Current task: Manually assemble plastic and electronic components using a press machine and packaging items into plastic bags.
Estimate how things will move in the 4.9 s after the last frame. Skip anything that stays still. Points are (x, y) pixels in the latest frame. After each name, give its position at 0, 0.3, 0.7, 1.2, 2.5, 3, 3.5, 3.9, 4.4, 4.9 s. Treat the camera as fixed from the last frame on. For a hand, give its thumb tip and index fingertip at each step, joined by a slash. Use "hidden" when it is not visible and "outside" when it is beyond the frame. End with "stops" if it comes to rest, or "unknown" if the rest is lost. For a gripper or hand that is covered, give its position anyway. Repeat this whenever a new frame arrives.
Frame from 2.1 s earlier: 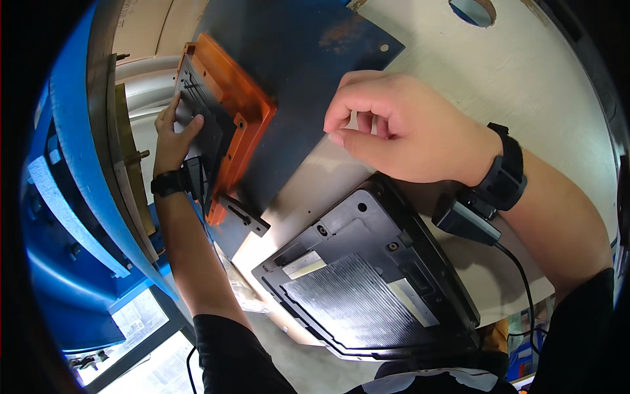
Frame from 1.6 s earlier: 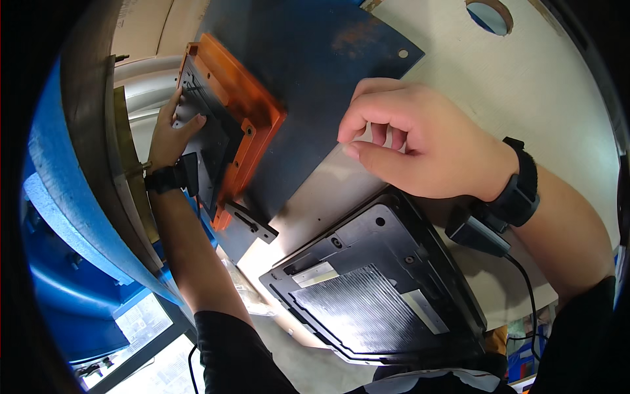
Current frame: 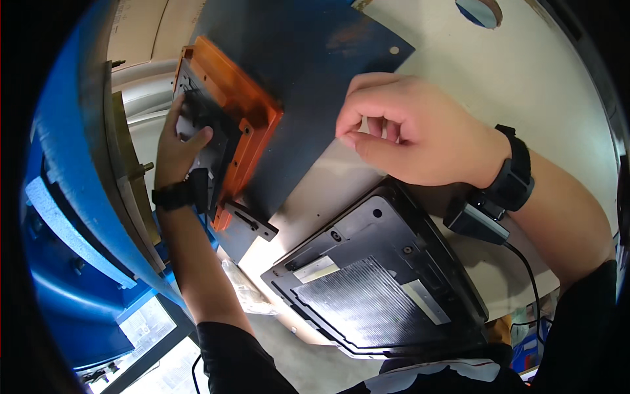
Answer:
black laptop cover panel: (209, 130) (207, 130) (208, 141) (242, 124) hidden hidden hidden hidden hidden hidden
left hand: (212, 128)/(188, 95) (206, 136)/(188, 109) (208, 182)/(192, 164) (194, 183)/(196, 180) (186, 192)/(178, 176) (301, 295)/(282, 279) (319, 300)/(284, 278) (317, 298)/(281, 276) (323, 292)/(288, 270) (161, 355)/(143, 363)
right hand: (361, 140)/(362, 136) (363, 145)/(367, 140) (355, 142)/(358, 135) (403, 104)/(394, 94) unknown

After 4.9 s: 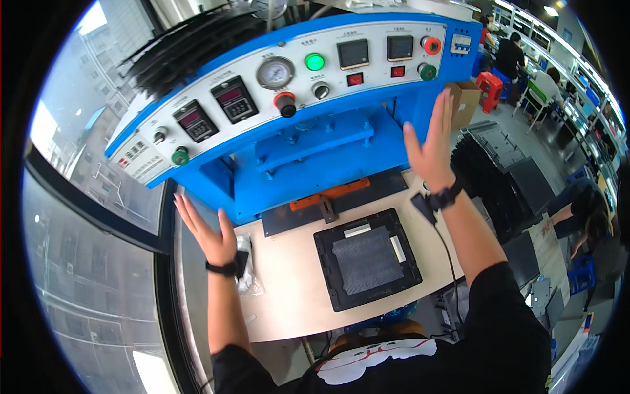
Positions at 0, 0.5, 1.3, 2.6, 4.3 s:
gray plastic crate: hidden hidden (486, 325) (477, 302) (468, 299)
plastic-wrapped stack of dark panels: hidden hidden (487, 299) (487, 299) (474, 285)
left hand: (226, 210)/(192, 194) (225, 170)/(186, 154) (388, 333)/(392, 327) (446, 331)/(445, 325) (434, 297)/(439, 278)
right hand: (407, 131)/(437, 99) (404, 106)/(435, 75) outside (457, 331)/(462, 328) (478, 299)/(474, 300)

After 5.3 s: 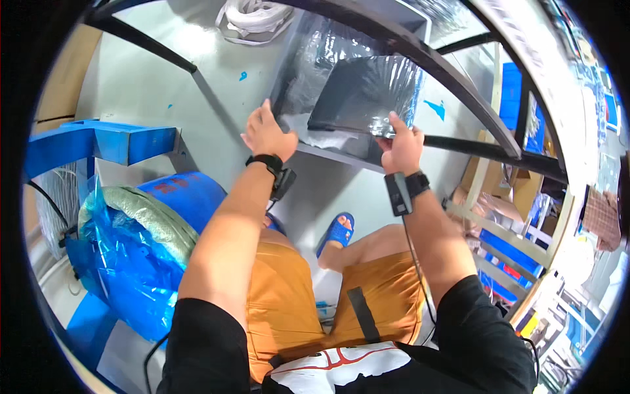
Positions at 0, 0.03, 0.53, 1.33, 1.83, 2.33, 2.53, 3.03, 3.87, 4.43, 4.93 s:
gray plastic crate: (349, 84) (350, 83) (381, 85) (381, 85) (381, 85) (381, 85) (381, 85) (381, 85) (381, 85) hidden hidden
plastic-wrapped stack of dark panels: (366, 97) (367, 103) (429, 174) hidden hidden hidden hidden hidden hidden hidden hidden
left hand: (293, 134)/(268, 103) (297, 137)/(274, 105) (315, 180)/(309, 177) outside outside outside outside outside outside unknown
right hand: (396, 109)/(403, 114) (396, 117)/(404, 123) (425, 202)/(412, 195) (525, 373)/(504, 372) (546, 389)/(530, 385) outside/(500, 393) outside unknown

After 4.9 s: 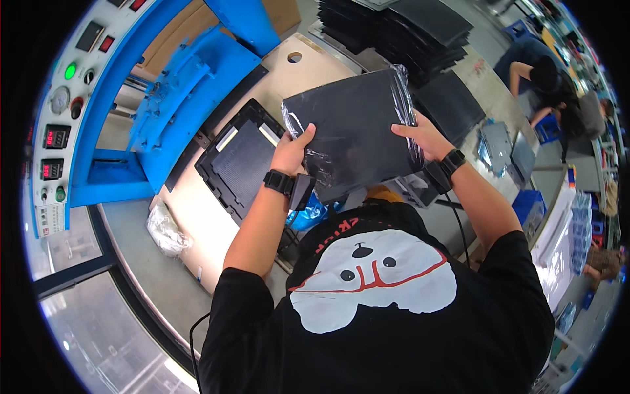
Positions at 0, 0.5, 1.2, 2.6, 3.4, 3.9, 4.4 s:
plastic-wrapped stack of dark panels: (351, 130) (346, 114) (366, 94) (333, 105) (332, 96) (334, 105) (332, 103)
left hand: (311, 125)/(311, 126) (320, 122)/(309, 120) (323, 140)/(325, 127) (308, 148)/(319, 123) (342, 144)/(343, 140) (364, 185)/(358, 180) (334, 151)/(324, 154)
right hand: (394, 128)/(391, 111) (379, 105)/(372, 91) (406, 72)/(406, 63) (362, 81)/(343, 84) (355, 114)/(353, 113) (393, 150)/(393, 147) (335, 116)/(326, 107)

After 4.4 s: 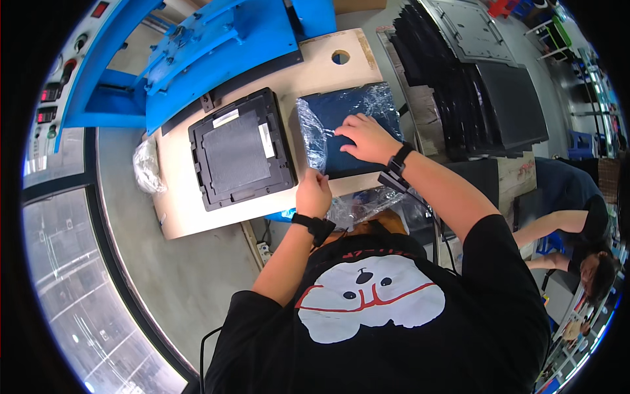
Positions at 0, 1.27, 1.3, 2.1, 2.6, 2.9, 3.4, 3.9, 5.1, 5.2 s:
plastic-wrapped stack of dark panels: (350, 131) (353, 135) (353, 135) (351, 131) (361, 141) (355, 139) (357, 139) (355, 138) (352, 132) (351, 133)
left hand: (327, 180)/(316, 178) (302, 196)/(300, 202) (302, 197)/(300, 202) (378, 134)/(380, 122) (372, 104)/(371, 97) (369, 91)/(364, 86) (373, 107)/(376, 100) (370, 92)/(377, 86) (338, 168)/(323, 145) (330, 166)/(310, 148)
right hand: (346, 148)/(341, 134) (345, 58)/(348, 58) (345, 58)/(348, 58) (395, 119)/(400, 118) (406, 115)/(407, 116) (412, 114)/(413, 117) (391, 98)/(392, 92) (401, 97)/(399, 99) (401, 127)/(405, 120) (398, 130)/(402, 126)

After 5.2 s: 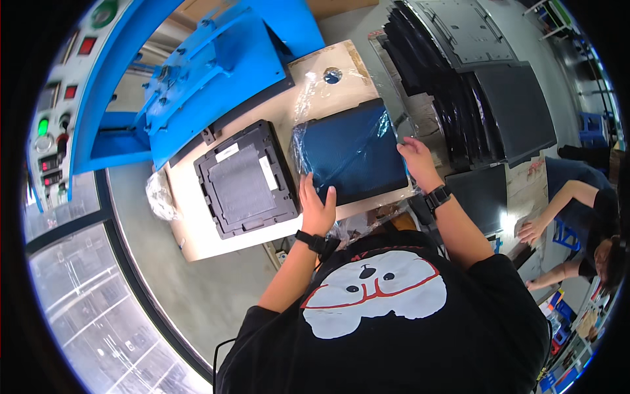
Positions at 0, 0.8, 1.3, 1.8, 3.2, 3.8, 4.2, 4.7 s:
plastic-wrapped stack of dark panels: (350, 154) (363, 159) (368, 166) (370, 164) (348, 162) (368, 181) (365, 181) (371, 179)
left hand: (332, 190)/(312, 173) (329, 194)/(320, 182) (345, 229)/(338, 229) (340, 224)/(335, 216) (333, 124)/(321, 116) (347, 149)/(338, 134) (320, 237)/(314, 234) (353, 231)/(350, 222)
right hand: (398, 145)/(403, 138) (394, 145)/(403, 139) (426, 161)/(428, 156) (416, 183)/(417, 183) (407, 186)/(403, 185) (400, 203)/(412, 199) (411, 205)/(408, 202) (405, 202)/(397, 201)

